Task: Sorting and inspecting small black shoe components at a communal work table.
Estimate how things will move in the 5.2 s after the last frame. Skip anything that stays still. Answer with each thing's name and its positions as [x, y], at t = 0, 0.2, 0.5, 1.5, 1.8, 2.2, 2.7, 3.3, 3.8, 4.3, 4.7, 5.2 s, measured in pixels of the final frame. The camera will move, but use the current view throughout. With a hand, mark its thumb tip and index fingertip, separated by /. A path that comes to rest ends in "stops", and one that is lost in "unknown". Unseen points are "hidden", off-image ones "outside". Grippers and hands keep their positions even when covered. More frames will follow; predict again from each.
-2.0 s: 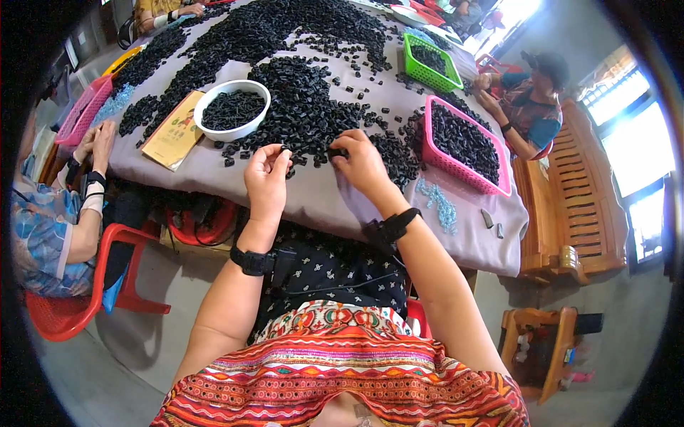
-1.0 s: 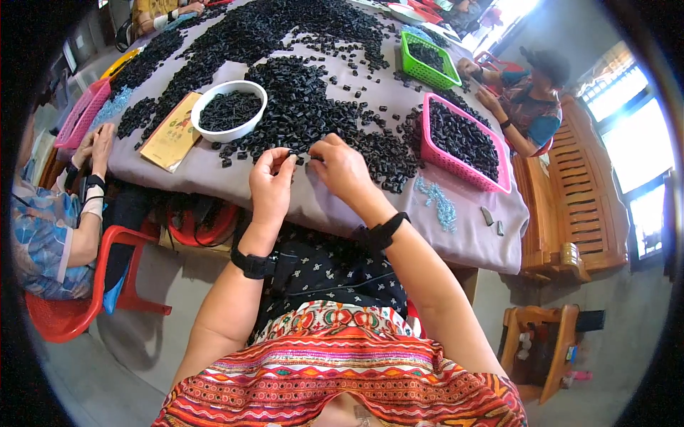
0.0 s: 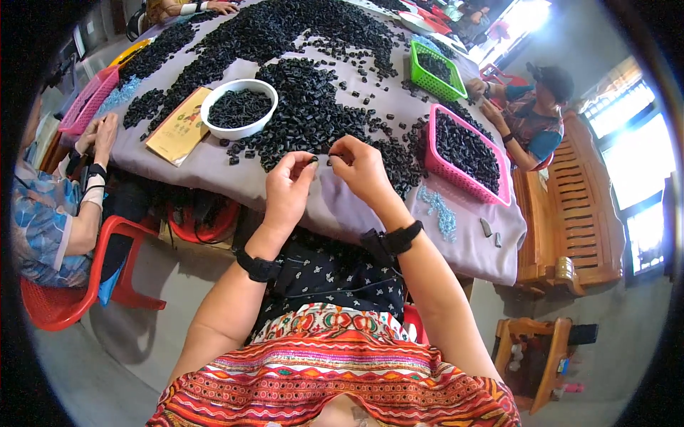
small black plastic piece: [314, 159] [331, 172] [348, 192] [350, 189] [344, 187] [337, 187] [340, 188] [343, 194] [351, 197] [358, 200] [364, 202] hidden
small black plastic shell: [329, 161] [335, 170] [352, 190] [352, 188] [345, 185] [338, 185] [341, 188] [344, 193] [352, 197] [360, 200] [367, 203] hidden
left hand: [314, 164]/[313, 159] [332, 177]/[334, 173] [346, 197]/[349, 191] [346, 193]/[350, 192] [340, 190]/[344, 190] [333, 184]/[337, 186] [338, 186]/[343, 192] [343, 192]/[346, 202] [338, 189]/[344, 198] [347, 197]/[345, 216] [343, 190]/[348, 198] [332, 169]/[329, 155]
right hand: [336, 158]/[335, 152] [341, 169]/[340, 166] [356, 189]/[354, 182] [356, 191]/[351, 187] [352, 188]/[349, 182] [338, 197]/[344, 176] [335, 201]/[346, 189] [340, 205]/[350, 197] [336, 204]/[349, 195] [341, 211]/[354, 206] [352, 203]/[367, 210] [459, 159]/[468, 153]

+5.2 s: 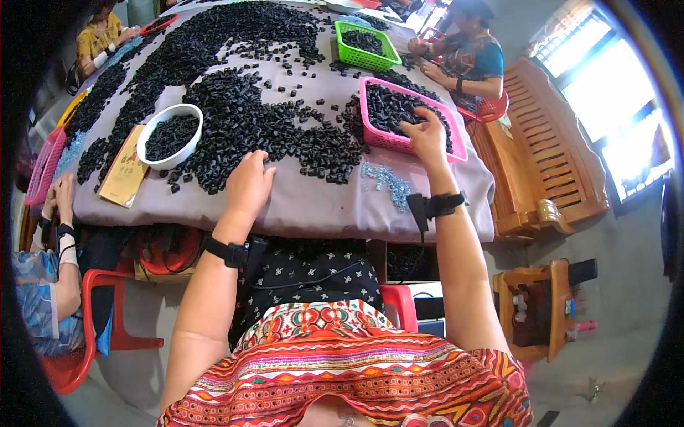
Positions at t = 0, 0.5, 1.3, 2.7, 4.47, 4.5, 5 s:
left hand: [272, 170]/[266, 156] [276, 175]/[270, 173] [305, 200]/[306, 195] [303, 198]/[306, 197] [300, 201]/[302, 194] [300, 201]/[303, 194] [295, 195]/[300, 195]
right hand: [400, 126]/[410, 118] [365, 185]/[365, 182] [312, 185]/[311, 186] [311, 196]/[313, 194] [310, 191]/[294, 174] [310, 191]/[295, 174] [305, 201]/[296, 177]

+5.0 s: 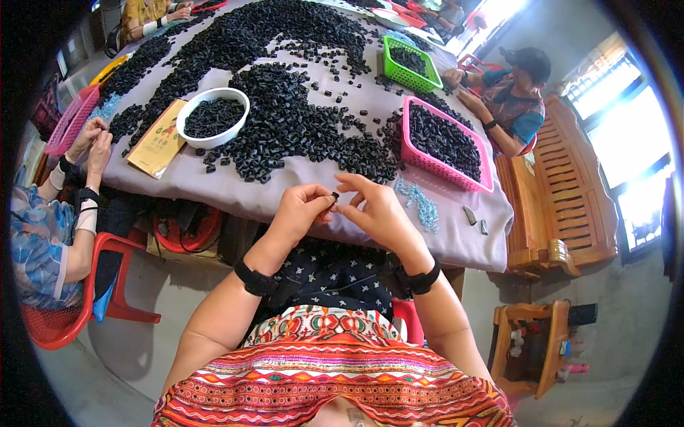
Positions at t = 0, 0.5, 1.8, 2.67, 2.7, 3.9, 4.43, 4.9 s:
small black plastic piece: hidden hidden hidden hidden hidden [298, 183] [333, 196] [338, 202]
left hand: [331, 198]/[335, 199] [334, 199]/[340, 208] [285, 181]/[288, 171] [294, 180]/[288, 175] [295, 180]/[288, 176] [306, 184]/[302, 178] [331, 201]/[336, 193] [340, 206]/[343, 200]
right hand: [343, 206]/[337, 180] [329, 207]/[343, 199] [410, 193]/[412, 188] [393, 201]/[397, 197] [392, 201]/[397, 197] [391, 200]/[395, 193] [398, 212]/[398, 206] [367, 202]/[361, 189]

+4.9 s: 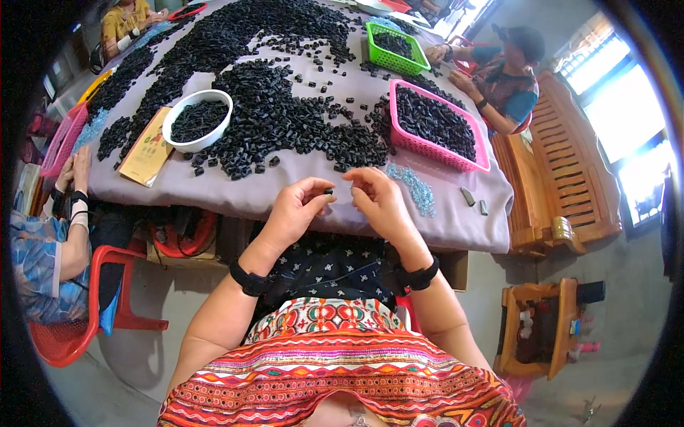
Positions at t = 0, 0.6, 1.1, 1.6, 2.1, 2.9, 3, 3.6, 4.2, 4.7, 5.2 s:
small black plastic piece: [328, 192] [326, 188] [334, 212] [340, 216] [328, 199] [299, 171] [298, 172] [311, 178] [313, 178] [320, 185] hidden
tiny clear blue insert: [352, 185] [342, 192] [337, 211] hidden hidden hidden hidden hidden hidden hidden hidden
small black plastic shell: hidden hidden hidden hidden hidden [310, 149] [308, 149] [314, 173] [315, 177] [321, 184] hidden
left hand: [330, 196]/[333, 190] [324, 188]/[328, 183] [331, 206]/[338, 202] [338, 217]/[342, 217] [329, 202]/[331, 200] [299, 173]/[298, 172] [299, 173]/[298, 172] [312, 181]/[313, 177] [310, 180]/[313, 180] [317, 186]/[321, 191] [314, 182]/[321, 188]
right hand: [358, 190]/[351, 178] [343, 192]/[341, 181] [338, 207]/[336, 193] [341, 210]/[333, 200] [332, 197]/[324, 188] [312, 152]/[312, 146] [313, 150]/[314, 146] [316, 172]/[316, 175] [318, 185]/[319, 177] [312, 195]/[322, 182] [337, 171]/[346, 168]

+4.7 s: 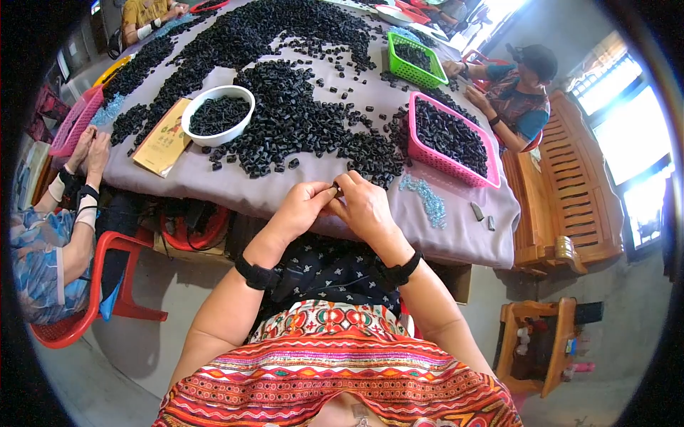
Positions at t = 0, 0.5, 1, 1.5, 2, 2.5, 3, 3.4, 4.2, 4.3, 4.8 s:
small black plastic piece: hidden hidden [292, 171] [306, 174] [317, 183] [315, 187] hidden hidden hidden hidden hidden
left hand: [334, 191]/[338, 197] [332, 187]/[338, 194] [294, 177]/[290, 168] [305, 177]/[302, 174] [316, 190]/[316, 176] [317, 190]/[315, 185] [319, 182]/[319, 175] [319, 177]/[318, 174] [413, 205]/[407, 201] [412, 202]/[405, 200] [415, 211]/[409, 206]
right hand: [329, 199]/[340, 187] [355, 178]/[364, 176] [410, 179]/[413, 176] [403, 195]/[406, 190] [410, 193]/[413, 190] [414, 197]/[412, 190] [410, 199]/[414, 197] [422, 192]/[422, 190] [420, 196]/[420, 196] [420, 196]/[421, 196] [421, 203]/[420, 200]

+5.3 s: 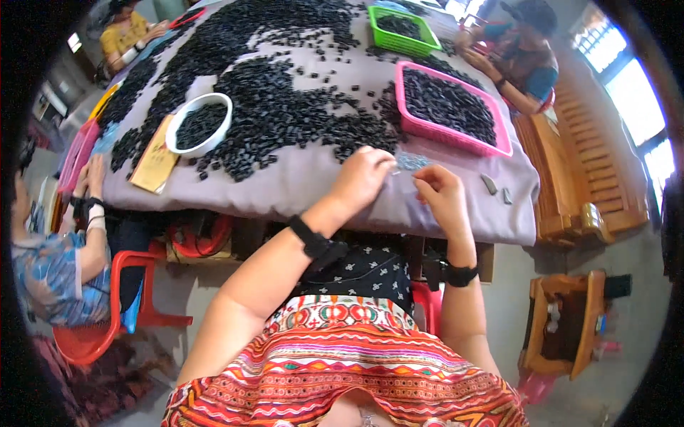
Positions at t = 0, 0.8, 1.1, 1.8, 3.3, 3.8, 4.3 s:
small black plastic piece: hidden [346, 186] [331, 182] [339, 189] [306, 179] [320, 180] [327, 187]
tiny clear blue insert: [414, 177] [355, 185] [352, 180] hidden hidden hidden hidden
left hand: [392, 163]/[392, 161] [351, 194]/[353, 180] [328, 174]/[331, 175] [336, 190]/[342, 190] [305, 180]/[310, 176] [317, 182]/[323, 179] [328, 192]/[332, 181]
right hand: [419, 182]/[419, 177] [364, 188]/[361, 182] [357, 182]/[354, 167] [351, 188]/[343, 176] [317, 182]/[316, 173] [343, 177]/[334, 165] [332, 185]/[321, 172]

